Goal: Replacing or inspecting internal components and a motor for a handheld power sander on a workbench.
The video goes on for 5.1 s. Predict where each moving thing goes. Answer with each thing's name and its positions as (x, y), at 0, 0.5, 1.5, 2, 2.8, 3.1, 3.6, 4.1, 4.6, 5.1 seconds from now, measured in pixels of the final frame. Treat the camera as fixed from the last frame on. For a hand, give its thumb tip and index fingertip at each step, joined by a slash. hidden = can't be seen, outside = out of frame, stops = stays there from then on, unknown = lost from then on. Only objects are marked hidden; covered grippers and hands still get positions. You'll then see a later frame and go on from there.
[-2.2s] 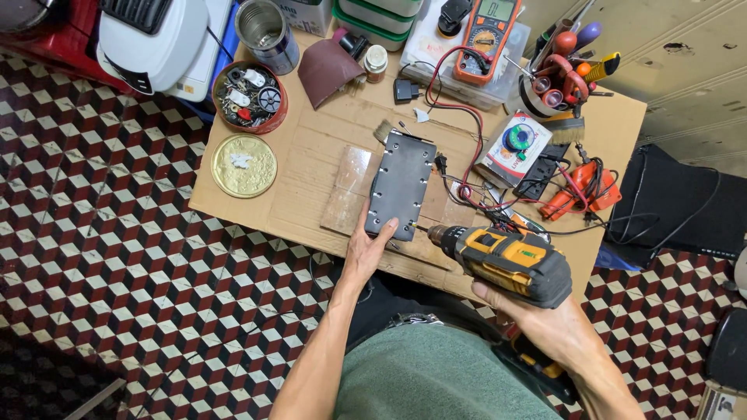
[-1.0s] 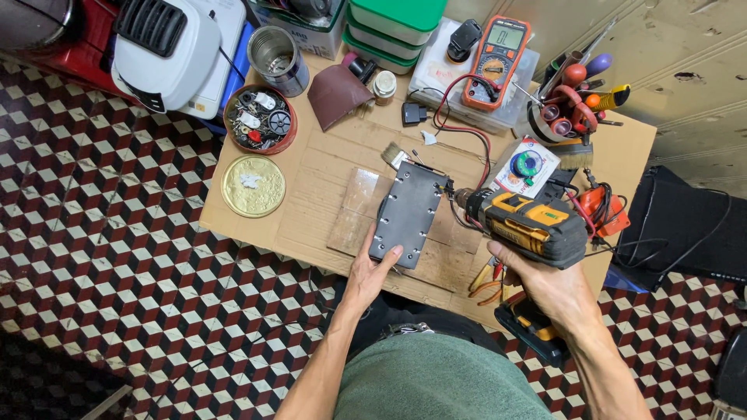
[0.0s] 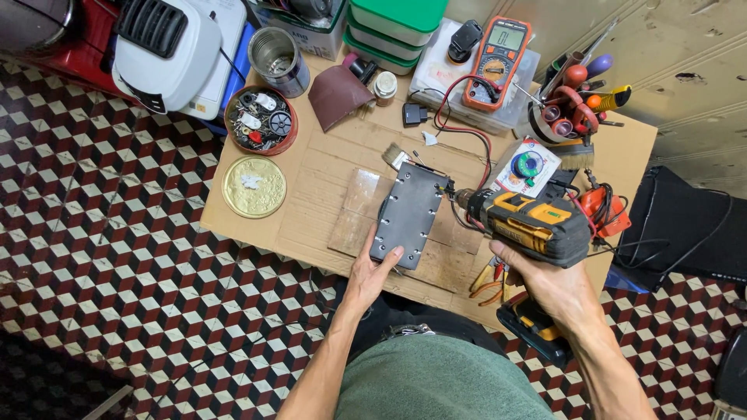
yellow and black cordless drill: (533, 230) (534, 226) (514, 213) (533, 208) (513, 220) (510, 220) (511, 221) (505, 220) (486, 203) (489, 205)
left hand: (399, 250)/(374, 223) (399, 253)/(374, 225) (436, 211)/(409, 164) (441, 212)/(413, 167) (429, 213)/(409, 174) stops
right hand: (494, 247)/(501, 233) (498, 244)/(504, 237) (485, 234)/(487, 208) (500, 235)/(501, 208) (474, 238)/(484, 213) (469, 237)/(481, 211) (470, 241)/(485, 212) (462, 239)/(475, 221) (446, 222)/(458, 198) (450, 224)/(461, 201)

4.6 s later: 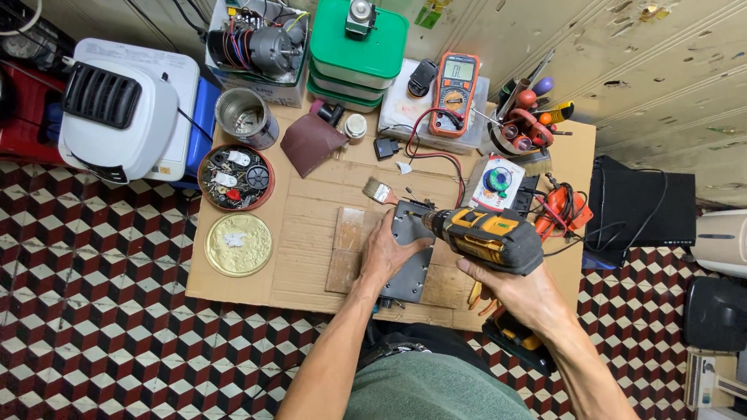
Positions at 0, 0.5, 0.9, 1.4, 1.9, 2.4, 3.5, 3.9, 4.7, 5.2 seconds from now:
yellow and black cordless drill: (490, 239) (492, 240) (477, 232) (479, 232) (481, 233) (481, 234) (504, 234) (556, 274) (540, 306) (532, 292)
right hand: (457, 264)/(461, 237) (461, 264)/(464, 238) (456, 262)/(457, 235) (457, 261)/(454, 238) (460, 264)/(459, 241) (461, 264)/(460, 242) (474, 264)/(478, 240) (528, 282)/(522, 273) (567, 300)/(547, 283) (514, 292)/(518, 296)

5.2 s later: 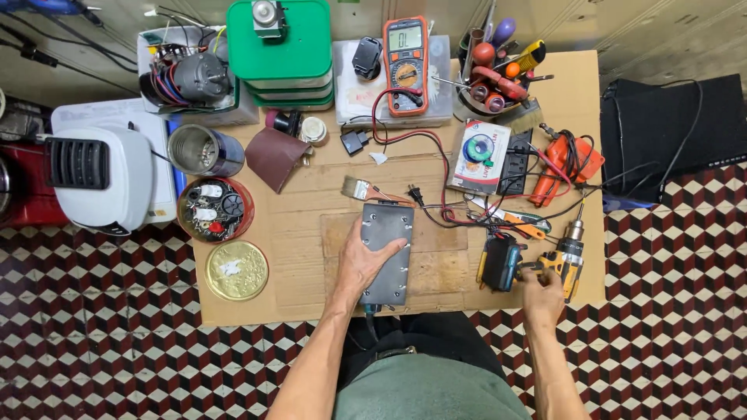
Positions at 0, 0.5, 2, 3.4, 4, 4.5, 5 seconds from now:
teal power sander: (385, 259) (386, 258) (382, 261) (368, 268) (363, 271) (366, 266) (368, 263)
perforated sander base plate: (386, 254) (388, 253) (384, 256) (364, 259) (362, 264) (367, 259) (369, 257)
left hand: (402, 243)/(376, 215) (407, 244)/(374, 210) (399, 241)/(367, 208) (378, 250)/(366, 231) (378, 253)/(361, 229) (378, 249)/(359, 225) (377, 244)/(356, 222)
right hand: (523, 268)/(531, 271) (404, 227)/(414, 213) (373, 218)/(377, 210) (439, 304)/(438, 303) (405, 285)/(402, 278) (425, 273)/(430, 270) (418, 268)/(425, 265)

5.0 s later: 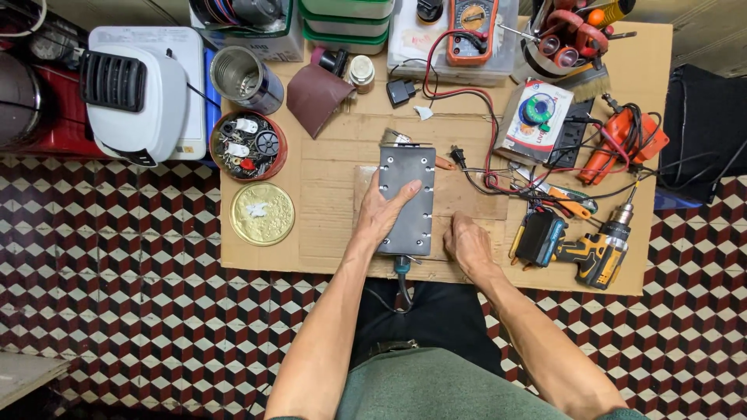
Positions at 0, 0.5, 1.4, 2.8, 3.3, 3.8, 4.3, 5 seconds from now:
teal power sander: (405, 208) (405, 208) (408, 209) (406, 208) (392, 210) (385, 216) (418, 218) (410, 206)
perforated sander base plate: (406, 201) (406, 201) (410, 201) (407, 203) (389, 203) (345, 217) (380, 213) (330, 234)
left hand: (419, 185)/(395, 166) (419, 185)/(392, 166) (415, 184)/(389, 165) (413, 186)/(389, 164) (396, 194)/(356, 170) (379, 217)/(327, 188) (410, 216)/(371, 187) (290, 220)/(337, 210)
right hand: (450, 227)/(456, 224) (472, 224)/(465, 222) (428, 245)/(435, 241) (432, 233)/(427, 234) (458, 212)/(447, 217) (420, 238)/(419, 252) (445, 238)/(447, 247) (453, 246)/(452, 258)

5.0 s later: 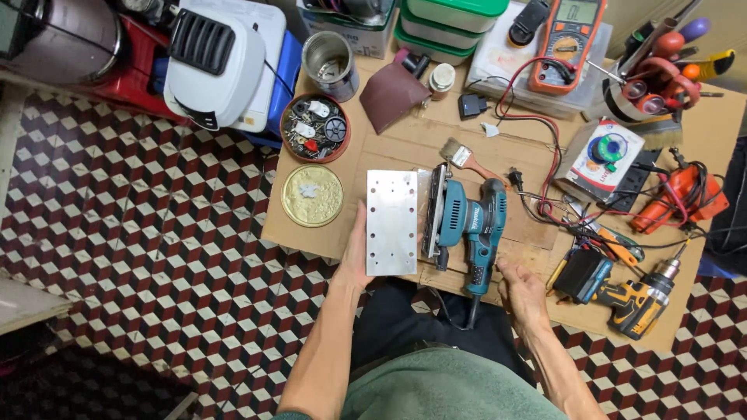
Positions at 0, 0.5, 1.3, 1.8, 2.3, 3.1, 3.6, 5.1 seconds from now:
perforated sander base plate: (392, 223) (394, 229) (272, 259) (245, 229) (235, 212) (230, 198) (251, 212) (378, 191)
crumpled white tissue: (308, 189) (308, 189) (308, 189) (295, 187) (294, 185) (291, 180) hidden (306, 172)
left hand: (359, 201)/(403, 202) (360, 216)/(390, 209) (233, 256)/(266, 244) (209, 223)/(244, 218) (198, 203)/(232, 194) (188, 176)/(238, 161) (212, 188)/(264, 181) (342, 164)/(395, 166)
right hand: (501, 262)/(498, 273) (474, 265)/(470, 274) (329, 194)/(327, 196) (302, 198)/(299, 188) (299, 191)/(300, 185) (301, 181)/(305, 183) (326, 198)/(329, 187) (362, 206)/(358, 180)

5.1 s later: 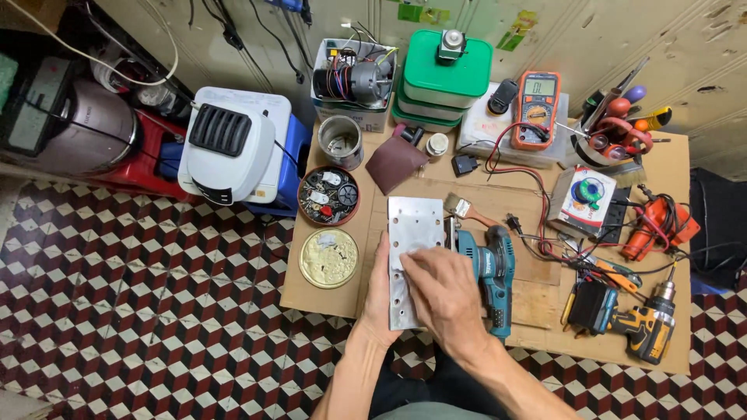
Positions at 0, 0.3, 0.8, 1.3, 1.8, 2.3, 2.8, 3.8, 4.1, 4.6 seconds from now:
perforated sander base plate: (416, 259) (408, 282) (397, 286) (392, 284) (381, 292) (400, 310) (398, 322) (398, 356) (395, 354) (395, 342)
small torn scrap of white tissue: (404, 258) (388, 268) (379, 311) (371, 338) (391, 338) (411, 275) (419, 275) (414, 295) (405, 291) (393, 266)
left hand: (381, 238)/(426, 235) (375, 256)/(419, 249) (358, 259)/(414, 258) (355, 258)/(411, 257) (339, 266)/(404, 255) (362, 284)/(412, 276) (362, 294)/(406, 285) (372, 321)/(424, 334) (371, 318)/(422, 339) (376, 301)/(423, 315)
right hand: (409, 276)/(406, 253) (400, 280)/(398, 266) (392, 321)/(387, 308) (388, 358)/(375, 341) (399, 349)/(403, 337) (415, 282)/(444, 244) (424, 282)/(434, 255) (424, 299)/(420, 293) (413, 297)/(408, 292) (403, 272)/(401, 267)

